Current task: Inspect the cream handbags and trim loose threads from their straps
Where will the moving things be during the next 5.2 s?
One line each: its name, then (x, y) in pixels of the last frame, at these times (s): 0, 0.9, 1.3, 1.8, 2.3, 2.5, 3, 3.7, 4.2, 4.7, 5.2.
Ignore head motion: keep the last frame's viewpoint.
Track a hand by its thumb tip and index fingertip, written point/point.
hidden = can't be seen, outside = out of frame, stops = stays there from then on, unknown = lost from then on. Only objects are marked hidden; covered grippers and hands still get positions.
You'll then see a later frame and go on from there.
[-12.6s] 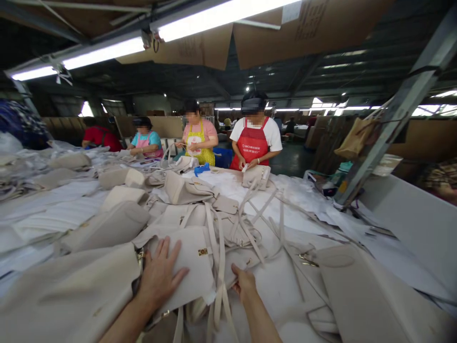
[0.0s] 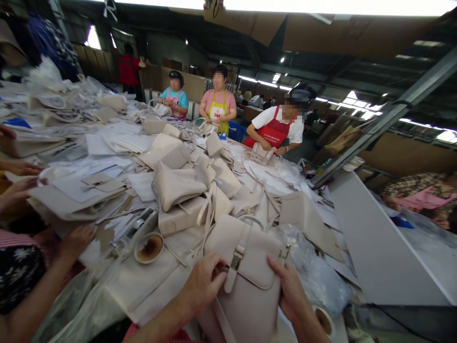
cream handbag with gold clasp: (244, 281) (244, 277) (244, 278) (244, 278) (233, 274) (223, 266) (224, 266) (231, 268) (230, 268) (228, 270) (228, 267)
left hand: (219, 272)/(225, 274) (235, 271)/(235, 274) (233, 268)/(235, 276) (226, 258)/(219, 273) (232, 274)/(229, 282) (232, 272)/(229, 288) (228, 306)/(226, 314) (229, 277)/(230, 281) (231, 280)/(229, 287) (214, 260)/(216, 271) (215, 264)/(215, 274)
right hand: (267, 255)/(264, 253) (265, 253)/(261, 249) (264, 253)/(261, 251) (266, 252)/(262, 249) (268, 269)/(269, 270) unknown

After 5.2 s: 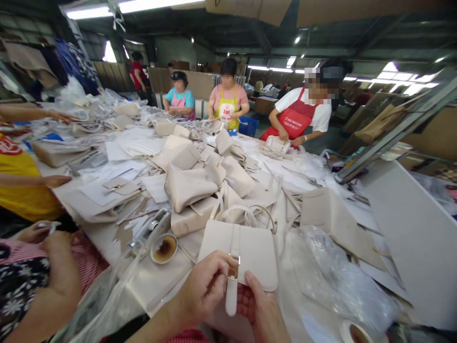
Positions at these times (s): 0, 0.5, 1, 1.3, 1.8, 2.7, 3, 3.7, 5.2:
cream handbag with gold clasp: (238, 278) (240, 282) (230, 282) (235, 279) (232, 287) (240, 277) (242, 278) (243, 278) (247, 280)
left hand: (223, 276)/(223, 286) (135, 288)/(159, 261) (185, 274)/(207, 254) (229, 243)/(237, 240) (227, 245)/(237, 247) (242, 274)/(243, 278) (242, 274)/(242, 278) (234, 284)/(235, 295) (226, 281)/(235, 284)
right hand: (244, 268)/(228, 277) (263, 252)/(255, 260) (260, 242)/(261, 253) (269, 234)/(266, 252) (246, 265)/(251, 268) (240, 241)/(248, 248) (240, 242)/(247, 249) (241, 244)/(246, 252) (239, 243)/(242, 250)

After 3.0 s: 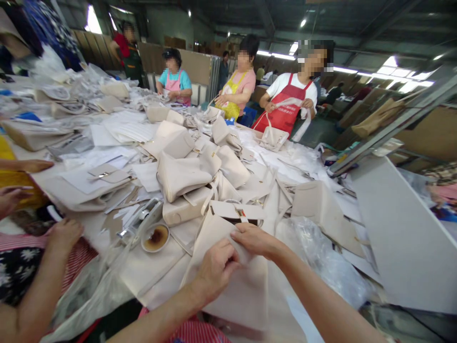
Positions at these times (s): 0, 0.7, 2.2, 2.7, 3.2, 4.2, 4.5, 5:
cream handbag with gold clasp: (233, 269) (234, 268) (238, 270) (230, 267) (229, 266) (236, 265) (237, 267) (228, 254)
left hand: (233, 265)/(234, 268) (225, 273)/(226, 284) (217, 272)/(226, 275) (163, 287)/(172, 269) (140, 295)/(159, 269) (233, 261)/(237, 261) (233, 248)/(234, 256) (207, 209)/(215, 198)
right hand: (233, 233)/(240, 240) (234, 235)/(238, 243) (232, 234)/(234, 240) (243, 263)/(229, 244) (244, 249)/(234, 239) (242, 248)/(226, 235) (241, 248)/(226, 238) (234, 254)/(222, 250)

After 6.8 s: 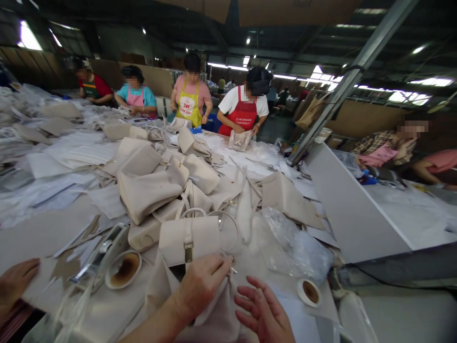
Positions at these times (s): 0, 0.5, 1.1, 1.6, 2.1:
left hand: (226, 273)/(232, 263) (227, 282)/(237, 279) (226, 276)/(233, 279) (227, 280)/(234, 284) (228, 273)/(226, 272)

